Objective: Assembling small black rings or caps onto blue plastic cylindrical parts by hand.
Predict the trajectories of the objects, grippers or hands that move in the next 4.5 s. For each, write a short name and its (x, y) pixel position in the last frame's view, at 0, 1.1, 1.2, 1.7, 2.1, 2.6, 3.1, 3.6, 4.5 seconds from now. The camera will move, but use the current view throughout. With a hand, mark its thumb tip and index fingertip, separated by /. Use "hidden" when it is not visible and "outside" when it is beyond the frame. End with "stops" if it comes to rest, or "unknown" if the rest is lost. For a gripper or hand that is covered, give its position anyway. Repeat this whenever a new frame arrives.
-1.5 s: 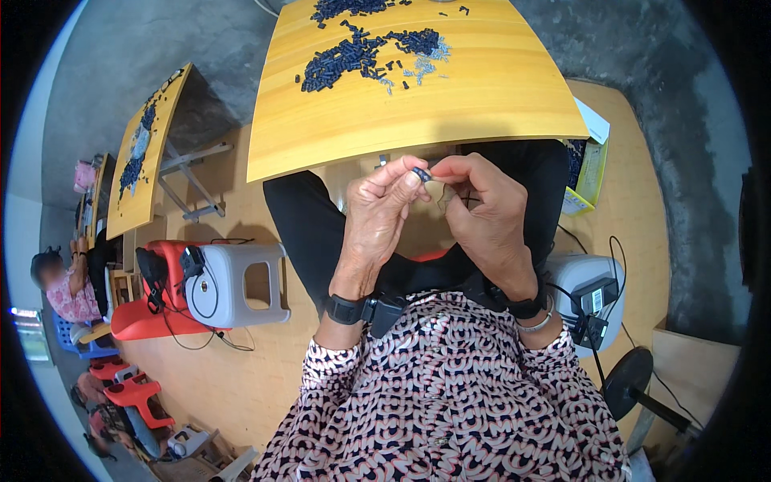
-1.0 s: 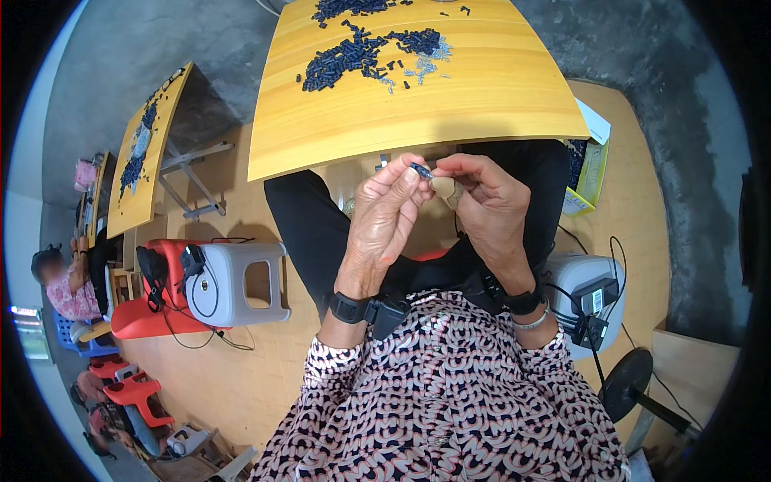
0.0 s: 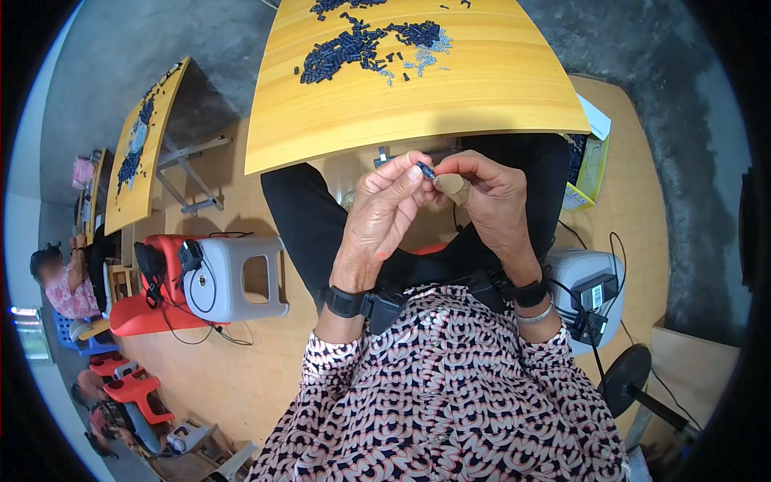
dark blue plastic cylinder: (425, 170) (426, 170) (425, 170) (420, 161) (399, 153) (386, 153) stops
left hand: (413, 171)/(427, 159) (415, 173)/(429, 160) (415, 172)/(429, 160) (416, 166)/(424, 155) (389, 158)/(397, 146) (380, 157)/(384, 147) stops
right hand: (443, 178)/(437, 167) (441, 174)/(433, 168) (441, 174)/(433, 168) (432, 164)/(433, 162) (427, 126)/(425, 124) (413, 76)/(420, 74) (415, 75)/(421, 74) (409, 75)/(413, 73) (419, 87)/(410, 77)

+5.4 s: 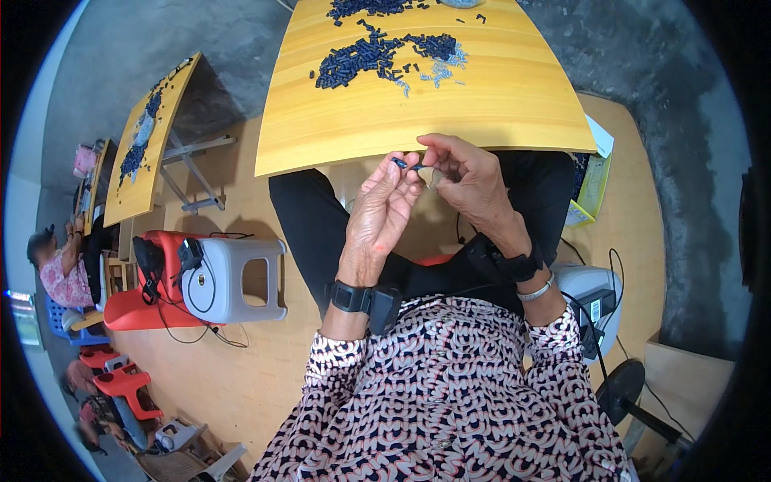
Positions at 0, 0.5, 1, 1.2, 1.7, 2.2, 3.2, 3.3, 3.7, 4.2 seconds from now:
dark blue plastic cylinder: (399, 163) (399, 167) (406, 169) (406, 170) (407, 170) (413, 169) stops
small black plastic insert: (417, 166) (421, 173) (424, 178) stops
left hand: (391, 166)/(400, 156) (392, 170)/(399, 160) (397, 171)/(406, 162) (397, 172)/(406, 163) (398, 173)/(409, 162) (405, 170)/(414, 163) stops
right hand: (441, 176)/(425, 142) (445, 182)/(431, 156) (443, 185)/(430, 171) (443, 186)/(429, 171) (434, 188)/(428, 175) (441, 193)/(437, 177) stops

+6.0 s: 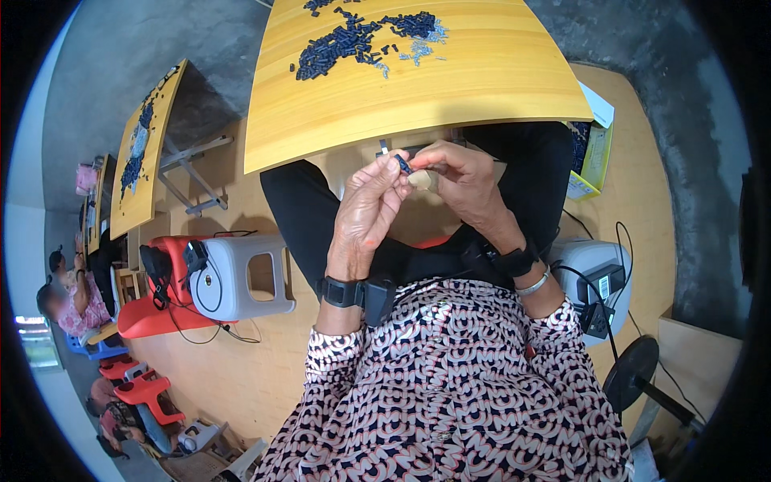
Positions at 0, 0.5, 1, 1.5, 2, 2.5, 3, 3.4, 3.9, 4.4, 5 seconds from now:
dark blue plastic cylinder: (402, 164) (412, 165) (411, 164) (428, 156) (428, 161) (430, 166) (439, 164) (441, 163) (442, 159) (598, 106) hidden
left hand: (391, 163)/(403, 154) (400, 165)/(415, 157) (403, 157)/(411, 135) (434, 179)/(427, 131) (430, 185)/(429, 138) (433, 186)/(431, 140) (446, 184)/(440, 138) (444, 180)/(441, 140) (445, 174)/(439, 134) (411, 163)/(414, 136) (393, 149)/(400, 129)
right hand: (418, 174)/(414, 165) (426, 172)/(423, 159) (432, 170)/(409, 148) (442, 168)/(426, 140) (433, 173)/(427, 145) (434, 179)/(429, 148) (447, 178)/(436, 147) (454, 178)/(439, 149) (447, 171)/(440, 144) (596, 113)/(601, 97) (624, 107)/(632, 96)

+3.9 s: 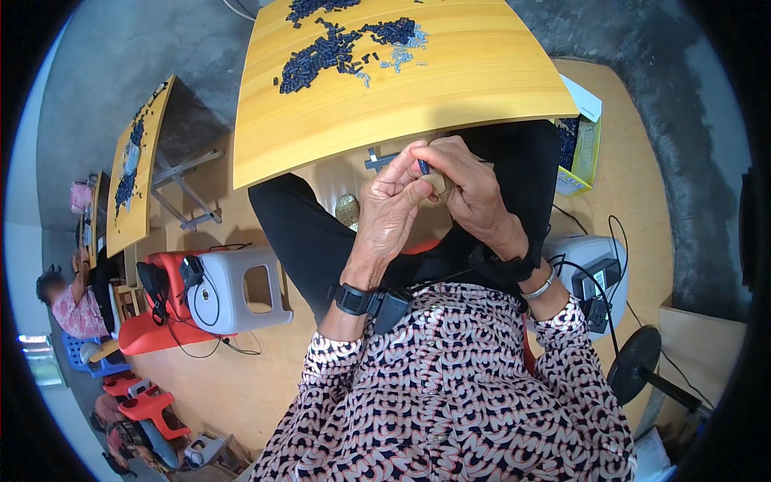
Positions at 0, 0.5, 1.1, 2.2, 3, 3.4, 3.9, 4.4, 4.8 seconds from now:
dark blue plastic cylinder: (424, 166) (580, 101) hidden hidden hidden hidden hidden hidden hidden
dark blue plastic cylinder: hidden hidden hidden hidden (339, 98) (345, 140) (358, 149) (363, 150) (370, 152)
left hand: (428, 181)/(420, 141) (394, 171)/(397, 144) (376, 159)/(383, 139) (328, 160)/(334, 143) (325, 158)/(329, 141) (333, 149)/(349, 136) (352, 154)/(357, 139) (355, 151)/(365, 143) (363, 156)/(370, 145)
right hand: (429, 178)/(420, 152) (578, 109)/(582, 92) (608, 99)/(616, 88) (328, 87)/(318, 84) (348, 94)/(333, 80) (362, 140)/(335, 109) (383, 155)/(355, 116) (389, 154)/(372, 119) (397, 160)/(381, 119)

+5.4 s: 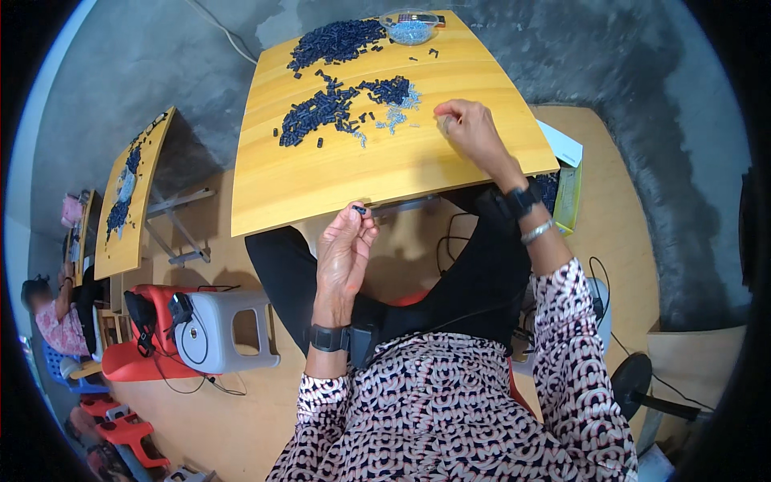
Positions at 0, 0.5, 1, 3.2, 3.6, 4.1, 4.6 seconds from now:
small metal spring: hidden hidden hidden hidden (409, 145) (376, 199) (364, 204)
right hand: (446, 117)/(440, 113) (430, 105)/(422, 100) (434, 110)/(427, 107) (434, 113)/(430, 113) (422, 149)/(419, 147) (402, 202)/(390, 191) (382, 209)/(376, 200)

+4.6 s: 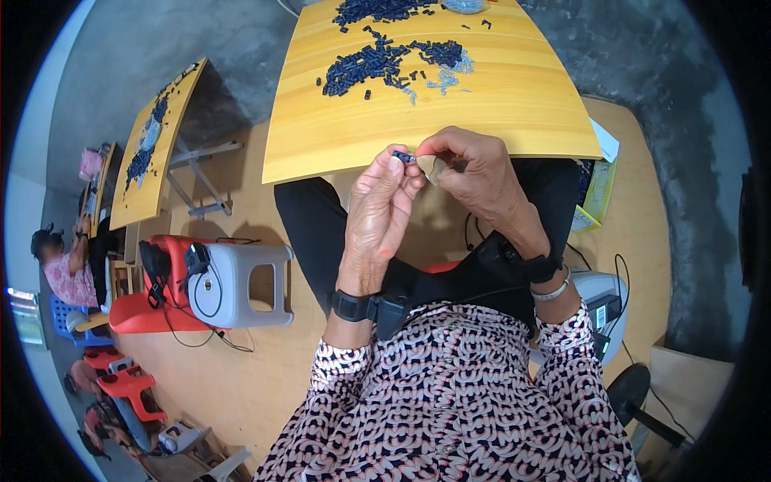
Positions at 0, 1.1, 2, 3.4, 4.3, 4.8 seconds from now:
dark blue plastic cylinder: (404, 157) (409, 166) (420, 170) (425, 170) (415, 165) (402, 171)
left hand: (394, 160)/(405, 149) (401, 168)/(412, 157) (411, 174)/(423, 161) (418, 172)/(431, 161) (407, 167)/(416, 160) (397, 175)/(406, 167)
right hand: (433, 165)/(428, 155) (440, 171)/(424, 161) (439, 175)/(430, 167) (439, 174)/(433, 171) (446, 74)/(444, 77) (434, 68)/(433, 69)

